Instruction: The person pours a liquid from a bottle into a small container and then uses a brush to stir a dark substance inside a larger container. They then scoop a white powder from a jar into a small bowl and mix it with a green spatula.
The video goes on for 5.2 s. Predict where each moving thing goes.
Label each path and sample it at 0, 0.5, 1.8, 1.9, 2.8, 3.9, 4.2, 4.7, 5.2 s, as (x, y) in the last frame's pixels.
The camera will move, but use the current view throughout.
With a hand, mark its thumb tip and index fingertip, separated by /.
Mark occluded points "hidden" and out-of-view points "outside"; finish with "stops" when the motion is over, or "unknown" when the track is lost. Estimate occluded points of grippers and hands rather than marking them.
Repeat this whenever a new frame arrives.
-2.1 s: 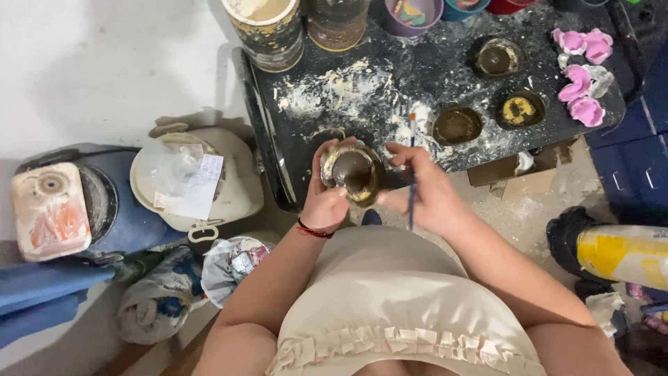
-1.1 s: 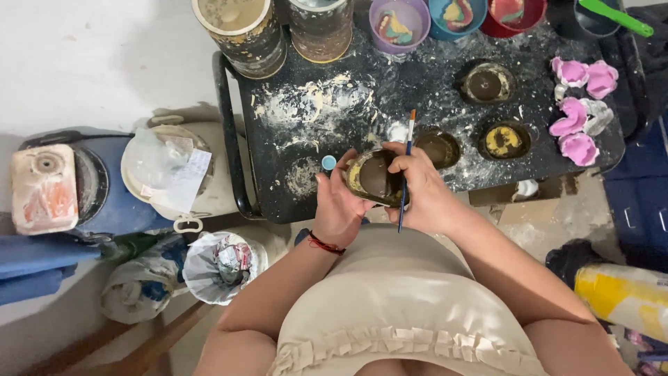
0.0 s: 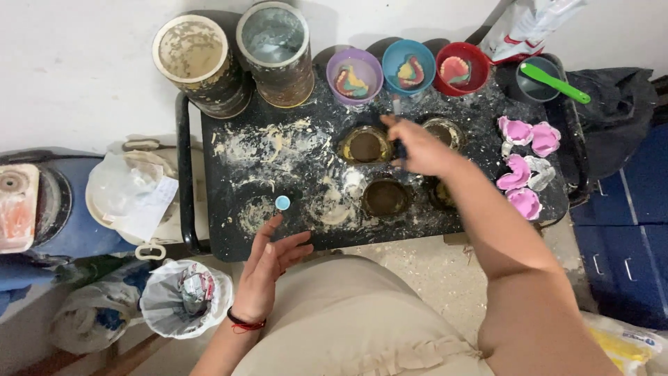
brass dental flask half: (443, 134) (434, 139) (194, 257) (193, 257) (236, 254) (221, 258) (214, 257) (220, 257) (229, 262)
blue-handled paintbrush: (399, 134) (448, 128) (306, 224) (304, 225) (232, 282) (287, 287) (300, 222) (283, 245) (227, 287)
left hand: (271, 244)/(281, 217) (288, 259)/(296, 233) (165, 226)/(212, 217) (168, 228)/(210, 219) (204, 230)/(238, 218) (195, 237)/(234, 227) (187, 234)/(222, 224) (190, 235)/(225, 227) (203, 236)/(245, 225)
right hand: (393, 164)/(392, 148) (436, 161)/(443, 130) (292, 216)/(292, 211) (291, 216)/(292, 211) (201, 279)/(203, 285) (255, 274)/(254, 265) (288, 215)/(288, 209) (267, 241)/(260, 234) (208, 273)/(206, 265)

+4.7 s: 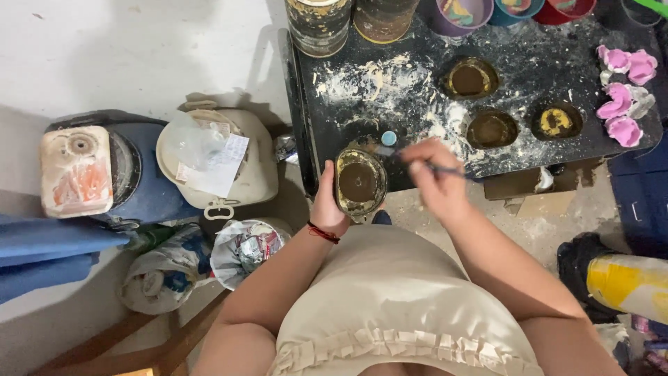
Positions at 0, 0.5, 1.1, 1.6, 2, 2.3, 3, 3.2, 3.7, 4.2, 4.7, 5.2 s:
brass dental flask half: (360, 182) (368, 186) (368, 183) (371, 187) (369, 189) (370, 190) (371, 186) (372, 185) (370, 182) (369, 181) (365, 180) (348, 169)
blue-handled paintbrush: (428, 164) (407, 193) (423, 203) (424, 193) (412, 210) (411, 204) (422, 202) (425, 201) (408, 185) (396, 190) (430, 180) (423, 144)
left hand: (334, 159)/(355, 155) (347, 160)/(373, 153) (344, 159)/(373, 155) (345, 161)/(377, 155) (348, 162)/(379, 156) (350, 162)/(380, 156) (352, 159)/(383, 153) (351, 160)/(382, 155) (350, 158)/(379, 151) (346, 158)/(374, 153) (338, 153)/(369, 149) (321, 162)/(343, 150)
right hand: (410, 161)/(401, 156) (389, 180)/(378, 176) (393, 202)/(390, 209) (403, 184)/(397, 181) (384, 206)/(376, 205) (387, 196)/(378, 194) (392, 204)/(385, 212) (400, 205)/(394, 216) (393, 189)/(390, 191) (374, 191)/(370, 202) (401, 186)/(393, 190) (410, 138)/(404, 135)

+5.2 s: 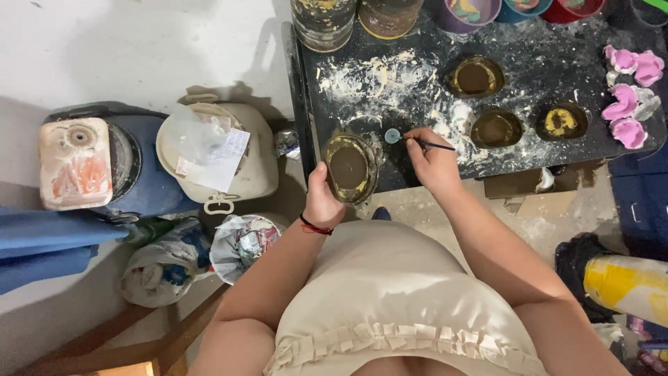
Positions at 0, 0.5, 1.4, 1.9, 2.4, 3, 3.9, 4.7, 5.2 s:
brass dental flask half: (350, 167) (355, 161) (362, 160) (362, 161) (378, 188) (363, 167) (371, 168) (367, 164) (365, 162)
blue-handled paintbrush: (426, 143) (429, 158) (429, 166) (424, 162) (411, 170) (427, 141) (424, 151) (427, 182) (430, 185)
left hand: (323, 159)/(345, 148) (356, 182)/(334, 132) (371, 191)/(345, 131) (375, 192)/(344, 134) (339, 166)/(386, 166) (339, 186)/(353, 150) (363, 183)/(361, 135) (369, 187)/(356, 130) (367, 191)/(349, 129)
right hand: (413, 137)/(407, 133) (414, 158)/(404, 155) (405, 160)/(399, 163) (389, 180)/(396, 141) (395, 206)/(394, 176) (413, 141)/(407, 137) (398, 142)/(391, 145) (402, 175)/(400, 183) (409, 179)/(407, 187)

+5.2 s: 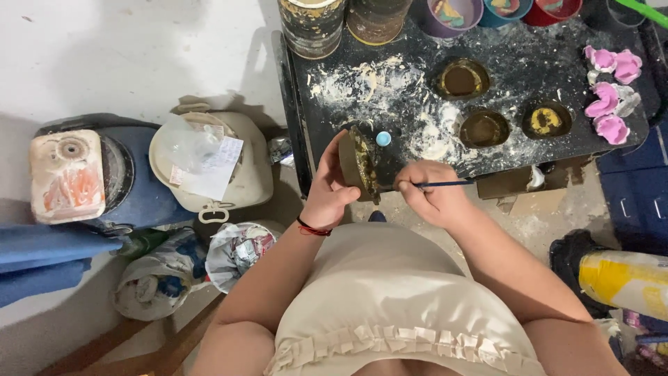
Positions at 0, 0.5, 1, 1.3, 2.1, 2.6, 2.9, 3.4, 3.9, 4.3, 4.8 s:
brass dental flask half: (358, 165) (362, 163) (366, 187) (356, 182) (353, 172) (361, 175) (361, 176) (363, 173) (360, 171) (357, 162) (391, 159)
blue-handled paintbrush: (422, 185) (404, 174) (405, 175) (407, 158) (432, 140) (418, 171) (430, 167) (422, 182) (421, 186) (424, 176) (422, 166)
left hand: (361, 193)/(341, 133) (366, 200)/(342, 130) (315, 156)/(380, 163) (328, 160)/(364, 159) (322, 164)/(349, 139) (339, 166)/(358, 140) (340, 168)/(356, 139) (356, 180)/(350, 139) (357, 182)/(347, 136) (357, 182)/(343, 130) (387, 191)/(371, 125)
right hand: (401, 180)/(399, 187) (368, 208)/(389, 160) (383, 209)/(392, 177) (381, 200)/(380, 154) (417, 135)/(408, 132) (393, 168)/(391, 172) (403, 167)/(400, 175) (398, 179)/(397, 188) (399, 180)/(399, 192) (400, 168)/(393, 168) (384, 200)/(411, 149)

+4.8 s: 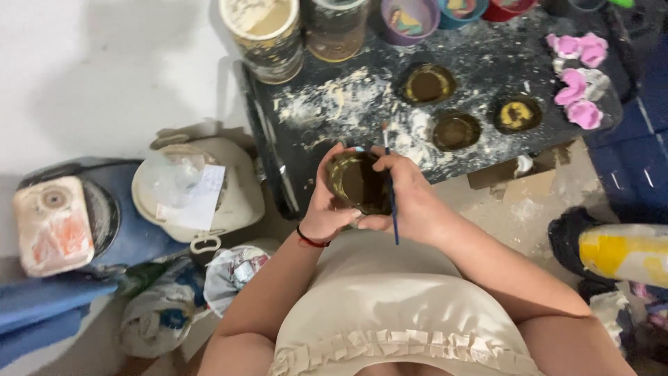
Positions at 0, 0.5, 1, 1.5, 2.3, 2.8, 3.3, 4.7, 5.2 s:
brass dental flask half: (358, 182) (440, 131) (488, 70) (498, 70) stops
blue-handled paintbrush: (390, 184) (462, 136) (504, 66) (478, 94) (254, 280) outside outside hidden hidden
small light-blue cup: (359, 149) (359, 149) (359, 149) (359, 153) outside outside hidden hidden hidden
left hand: (362, 210)/(338, 146) (419, 191)/(412, 146) (365, 187)/(358, 171) (363, 164)/(346, 148) outside outside outside outside (239, 338)/(223, 315)
right hand: (357, 222)/(378, 169) (455, 162)/(455, 118) (501, 90)/(493, 53) (459, 117)/(463, 97) (276, 280)/(280, 276) outside outside outside (269, 274)/(269, 273)

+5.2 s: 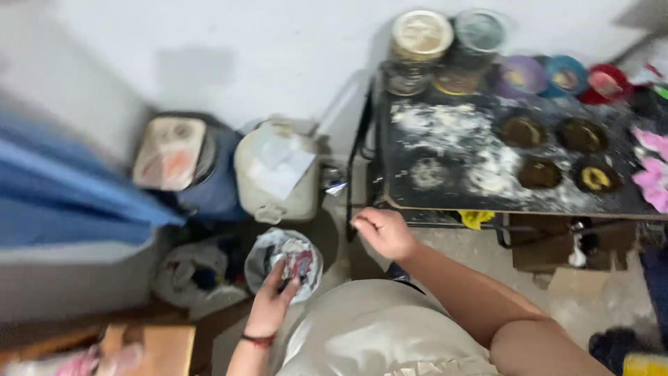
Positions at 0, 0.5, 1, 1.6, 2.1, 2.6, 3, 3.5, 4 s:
white-rimmed jar of powder: (416, 50) (416, 50) (404, 59) (474, 127) (460, 146) (467, 139) (467, 130) (458, 137) (457, 141)
green spatula: (661, 93) (661, 93) (661, 93) outside outside (632, 149) (491, 194) (511, 171) (464, 142)
dark gray-blue mixing bowl: hidden outside outside outside outside (627, 130) (480, 182) (496, 173) hidden
left hand: (297, 280)/(285, 260) (479, 156)/(486, 136) (399, 72)/(385, 68) (456, 157)/(446, 143) (447, 181)/(436, 166) (459, 178)/(442, 162) (455, 164)/(438, 143) (438, 174)/(431, 148) (450, 183)/(445, 155)
right hand: (356, 222)/(353, 224) (500, 182)/(485, 167) (577, 198)/(566, 193) outside outside (626, 160)/(631, 155) (492, 210)/(492, 202) (520, 194)/(521, 178) (469, 150)/(469, 140)

